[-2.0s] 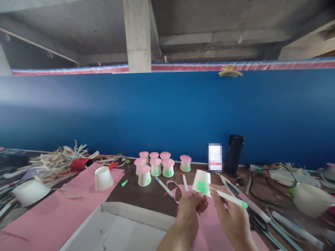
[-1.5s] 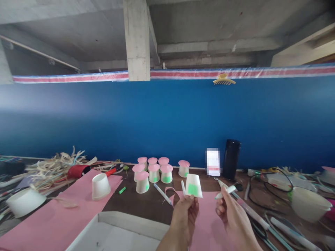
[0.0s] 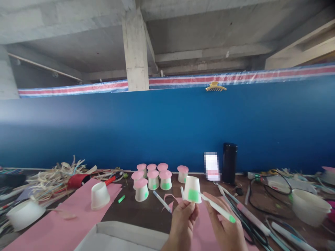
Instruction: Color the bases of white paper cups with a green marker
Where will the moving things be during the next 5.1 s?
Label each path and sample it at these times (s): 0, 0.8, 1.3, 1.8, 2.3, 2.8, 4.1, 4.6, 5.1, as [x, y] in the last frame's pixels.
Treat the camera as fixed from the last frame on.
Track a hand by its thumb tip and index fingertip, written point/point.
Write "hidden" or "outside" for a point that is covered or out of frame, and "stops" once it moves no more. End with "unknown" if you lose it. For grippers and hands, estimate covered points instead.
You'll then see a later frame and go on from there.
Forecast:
left hand: [196, 201]/[194, 200] [197, 202]/[197, 203] [197, 202]/[197, 204] [197, 202]/[196, 204] [193, 201]/[192, 203] [197, 202]/[195, 204] [198, 202]/[197, 206] [199, 203]/[199, 208] unknown

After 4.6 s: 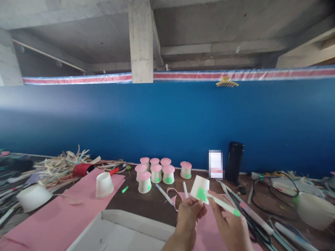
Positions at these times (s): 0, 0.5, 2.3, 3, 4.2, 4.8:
right hand: [212, 202]/[209, 193] [212, 202]/[209, 194] [209, 203]/[205, 198] stops

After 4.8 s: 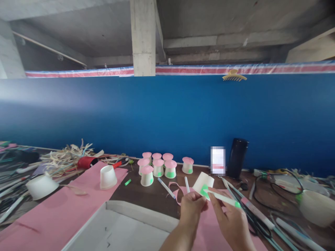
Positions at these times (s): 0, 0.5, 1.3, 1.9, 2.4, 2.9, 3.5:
white paper cup with green patch: [204, 185] [203, 184] [202, 183] [202, 183] [202, 183] [202, 183] [191, 174]
green marker with white barrel: [223, 198] [227, 199] [225, 197] [229, 198] [229, 197] [227, 197] [230, 197]
right hand: [211, 197]/[208, 191] [214, 197]/[211, 190] [213, 196]/[210, 191] [216, 196]/[213, 188] [216, 195]/[213, 188] [214, 196]/[212, 190] [220, 193]/[218, 185]

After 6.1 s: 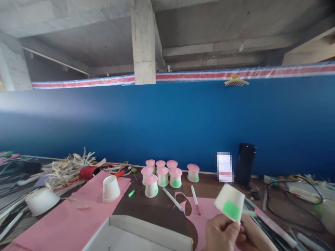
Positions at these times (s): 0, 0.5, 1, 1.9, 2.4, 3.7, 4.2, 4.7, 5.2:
white paper cup with green patch: [230, 203] [222, 196] [216, 194] [227, 208] [221, 211] [221, 212] [230, 209] [230, 208] [207, 191]
green marker with white barrel: hidden [244, 209] [246, 209] [249, 207] [242, 208] [240, 208] [246, 207] [251, 207] [241, 217]
left hand: [240, 218]/[242, 224] [223, 207]/[226, 214] [217, 206]/[215, 207] [222, 210]/[225, 206] [208, 201]/[218, 199] [210, 203]/[216, 197] [252, 231]/[251, 223] [240, 220]/[242, 219] [208, 201]/[207, 200]

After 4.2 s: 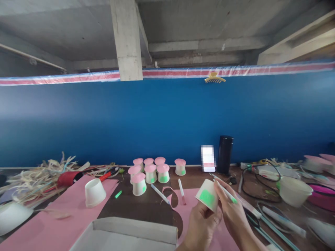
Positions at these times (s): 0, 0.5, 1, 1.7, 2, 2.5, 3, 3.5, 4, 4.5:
white paper cup with green patch: [208, 195] [209, 195] [190, 182] [192, 182] [192, 182] stops
green marker with white barrel: [222, 192] [227, 191] [217, 201] [216, 200] stops
left hand: [224, 211]/[224, 204] [215, 204]/[217, 202] [191, 191]/[191, 190] [194, 191]/[197, 195] stops

